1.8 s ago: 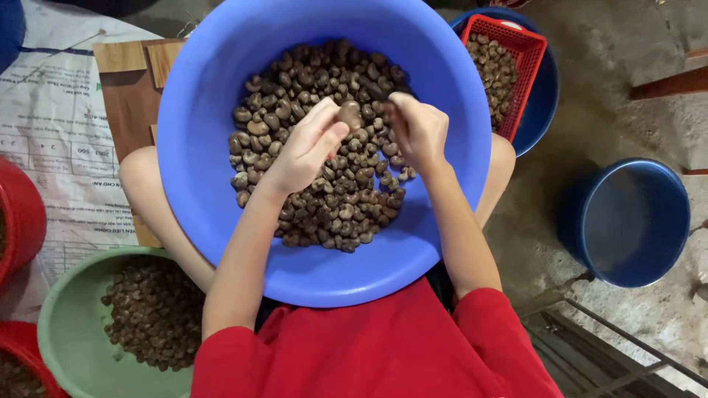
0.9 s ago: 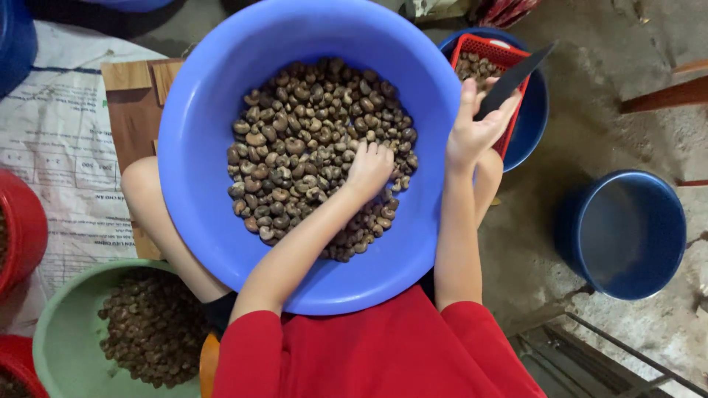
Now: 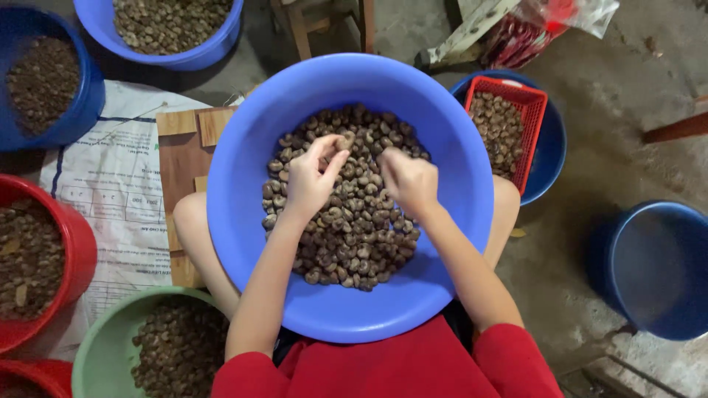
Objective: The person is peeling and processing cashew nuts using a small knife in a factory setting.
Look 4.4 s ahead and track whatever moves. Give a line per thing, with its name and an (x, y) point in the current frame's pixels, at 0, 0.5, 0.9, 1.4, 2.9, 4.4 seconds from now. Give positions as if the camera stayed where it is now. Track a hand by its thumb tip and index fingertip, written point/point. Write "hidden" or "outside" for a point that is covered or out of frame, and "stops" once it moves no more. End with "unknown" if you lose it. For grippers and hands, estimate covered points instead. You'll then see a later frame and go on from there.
small dark knife: (382, 155) (383, 147) (393, 144) (370, 164) (380, 147) (523, 124)
brown cashew nut: (343, 143) (360, 157) (375, 168) (354, 157) (353, 154) hidden
left hand: (345, 154)/(341, 139) (360, 166)/(362, 153) (367, 174)/(379, 180) (353, 163)/(361, 160) (352, 163)/(347, 151) (382, 186)/(382, 172)
right hand: (382, 161)/(384, 157) (386, 157)/(383, 158) (378, 163)/(377, 154) (378, 170)/(378, 166) (385, 156)/(390, 160) (503, 120)/(508, 118)

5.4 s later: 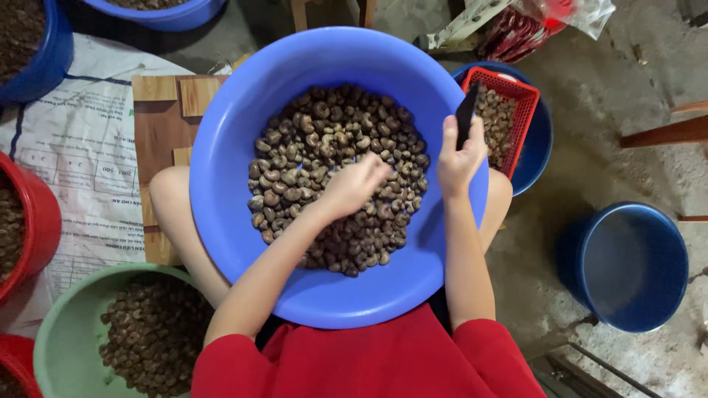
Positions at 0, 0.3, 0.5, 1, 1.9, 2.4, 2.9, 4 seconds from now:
small dark knife: (466, 115) (394, 125) (371, 139) (377, 148) (387, 141) (363, 153) (380, 136) (363, 151)
brown cashew nut: hidden (351, 132) (346, 133) (339, 135) (364, 156) (343, 139) (361, 151) (352, 140)
left hand: (387, 169)/(381, 173) (351, 142)/(356, 126) (352, 144)/(348, 126) (342, 142)/(337, 129) (354, 157)/(369, 161) (339, 149)/(347, 146) (363, 167)/(357, 153) (347, 151)/(348, 141)
right hand: (450, 117)/(451, 130) (397, 141)/(397, 137) (378, 153)/(380, 146) (379, 157)/(380, 144) (369, 155)/(368, 149) (367, 154)/(371, 158) (380, 147)/(380, 156) (373, 154)/(377, 159)

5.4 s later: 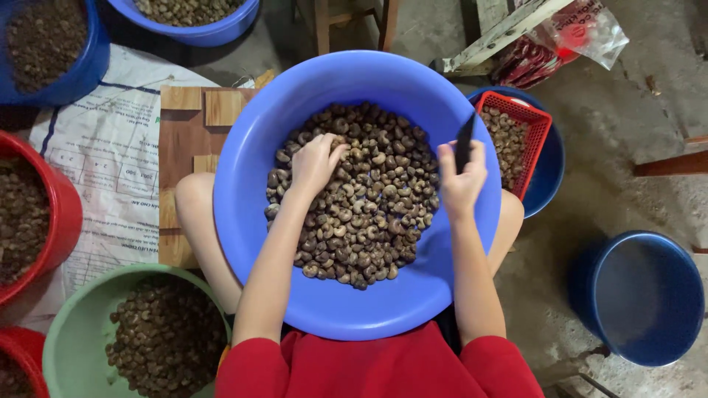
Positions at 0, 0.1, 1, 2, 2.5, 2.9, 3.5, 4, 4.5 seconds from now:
small dark knife: (464, 144) (440, 149) (396, 155) (395, 160) (401, 167) (390, 170) (385, 160) (404, 155) (375, 162)
brown cashew nut: (338, 142) (351, 148) (371, 159) (370, 162) (384, 185) (367, 162) (364, 161) (377, 169) (365, 156)
left hand: (345, 149)/(335, 143) (357, 154)/(354, 143) (370, 168)/(375, 163) (372, 171)/(369, 163) (382, 191)/(382, 175) (372, 172)/(366, 157) (365, 170)/(364, 154) (382, 180)/(382, 167) (364, 164)/(370, 162)
right hand: (442, 148)/(452, 147) (422, 153)/(430, 150) (404, 165)/(406, 166) (404, 168)/(408, 174) (387, 180)/(392, 183) (393, 175)/(396, 171) (395, 172)/(400, 175) (393, 169)/(392, 165) (387, 172)/(391, 171)

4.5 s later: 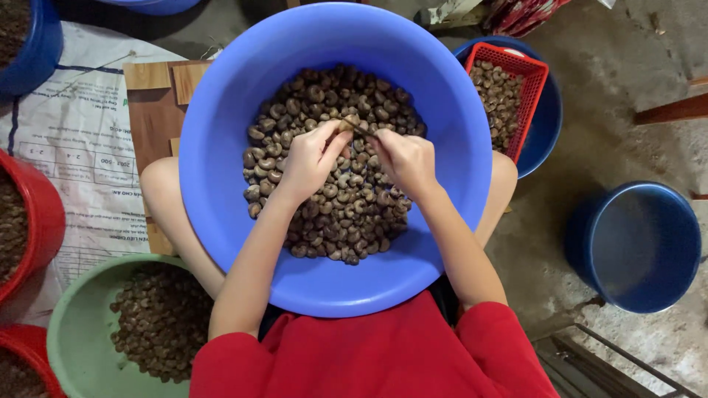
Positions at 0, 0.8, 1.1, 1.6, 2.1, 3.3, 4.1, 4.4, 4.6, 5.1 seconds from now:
small dark knife: (361, 130) (549, 103) (518, 86) (486, 84) (411, 110) (371, 136) (383, 125) (360, 134) (360, 132) (371, 133)
brown cashew nut: hidden hidden hidden hidden (372, 149) (351, 132) (365, 147) (341, 128) (344, 128) (352, 151)
left hand: (346, 134)/(353, 132) (340, 177)/(339, 173) (371, 178)/(387, 152) (392, 218)/(395, 215) (381, 158)/(383, 141) (350, 136)/(356, 145) (364, 160)/(367, 148) (340, 138)/(338, 122) (343, 137)/(342, 124) (361, 166)/(359, 150)
right hand: (374, 140)/(378, 139) (547, 101)/(538, 87) (495, 92)/(490, 96) (466, 91)/(462, 100) (394, 125)/(402, 124) (377, 144)/(379, 138) (366, 150)/(369, 135) (365, 146)/(372, 152) (370, 146)/(377, 152) (357, 152)/(359, 142)

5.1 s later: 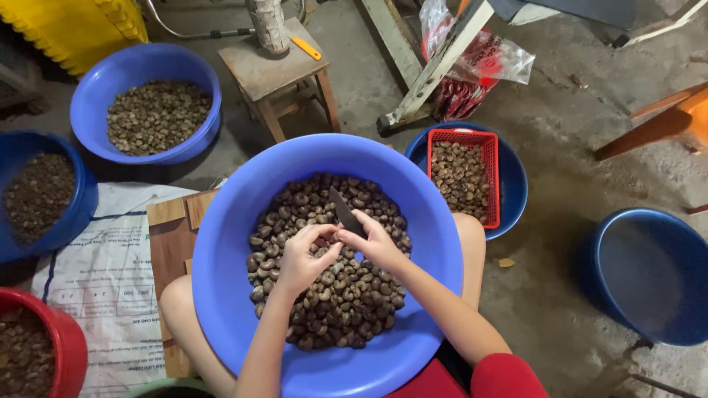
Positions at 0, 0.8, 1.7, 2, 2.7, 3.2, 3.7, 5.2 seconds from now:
small dark knife: (347, 216) (347, 216) (445, 170) (432, 172) (363, 200) (365, 201) (350, 208) (357, 201)
brown cashew nut: (333, 233) (326, 219) hidden hidden hidden hidden hidden hidden
brown cashew nut: hidden hidden hidden hidden (343, 221) (335, 214) (325, 220) (334, 222)
left hand: (342, 244)/(338, 231) (328, 227)/(329, 220) (355, 256)/(336, 241) (383, 258)/(375, 257) (354, 229)/(347, 209) (333, 221)/(344, 210) (314, 222)/(335, 230) (338, 232)/(337, 219)
right hand: (339, 234)/(339, 225) (355, 218)/(361, 221) (417, 171)/(431, 169) (411, 174)/(421, 178) (356, 220)/(359, 212) (364, 214)/(361, 213) (359, 216)/(360, 217) (348, 220)/(352, 217)

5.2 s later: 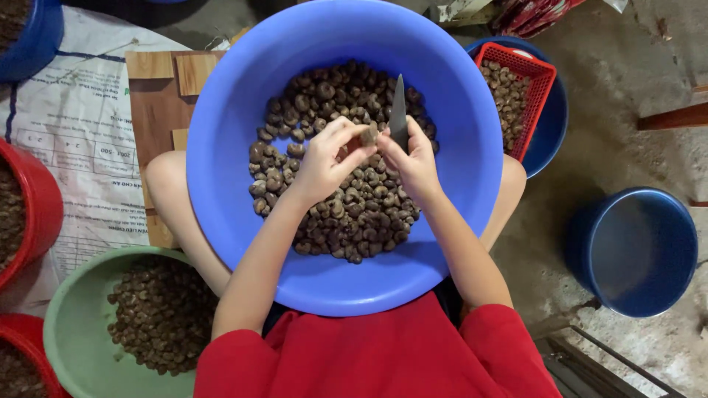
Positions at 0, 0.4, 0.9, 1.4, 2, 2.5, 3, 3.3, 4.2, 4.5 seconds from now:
small dark knife: (398, 115) (379, 131) (523, 109) (459, 112) (394, 128) (387, 125) (393, 130) (396, 128) (392, 123) (400, 117)
brown cashew nut: (368, 135) (360, 123) (486, 95) hidden hidden hidden hidden hidden hidden hidden
brown cashew nut: hidden hidden hidden hidden (353, 135) (359, 142) (362, 135) (365, 133) (369, 135) (380, 142)
left hand: (371, 149)/(373, 132) (362, 132)/(364, 130) (298, 128)/(294, 120) (280, 153)/(273, 142) (355, 133)/(356, 135) (364, 146)/(363, 110) (356, 128)/(370, 122) (363, 148)/(365, 126) (364, 148)/(365, 130) (376, 156)/(379, 156)
right hand: (381, 136)/(387, 133) (382, 137)/(384, 136) (492, 90)/(537, 87) (434, 114)/(452, 104) (371, 145)/(382, 130) (372, 145)/(379, 128) (371, 145)/(381, 134) (381, 140)/(389, 130) stops

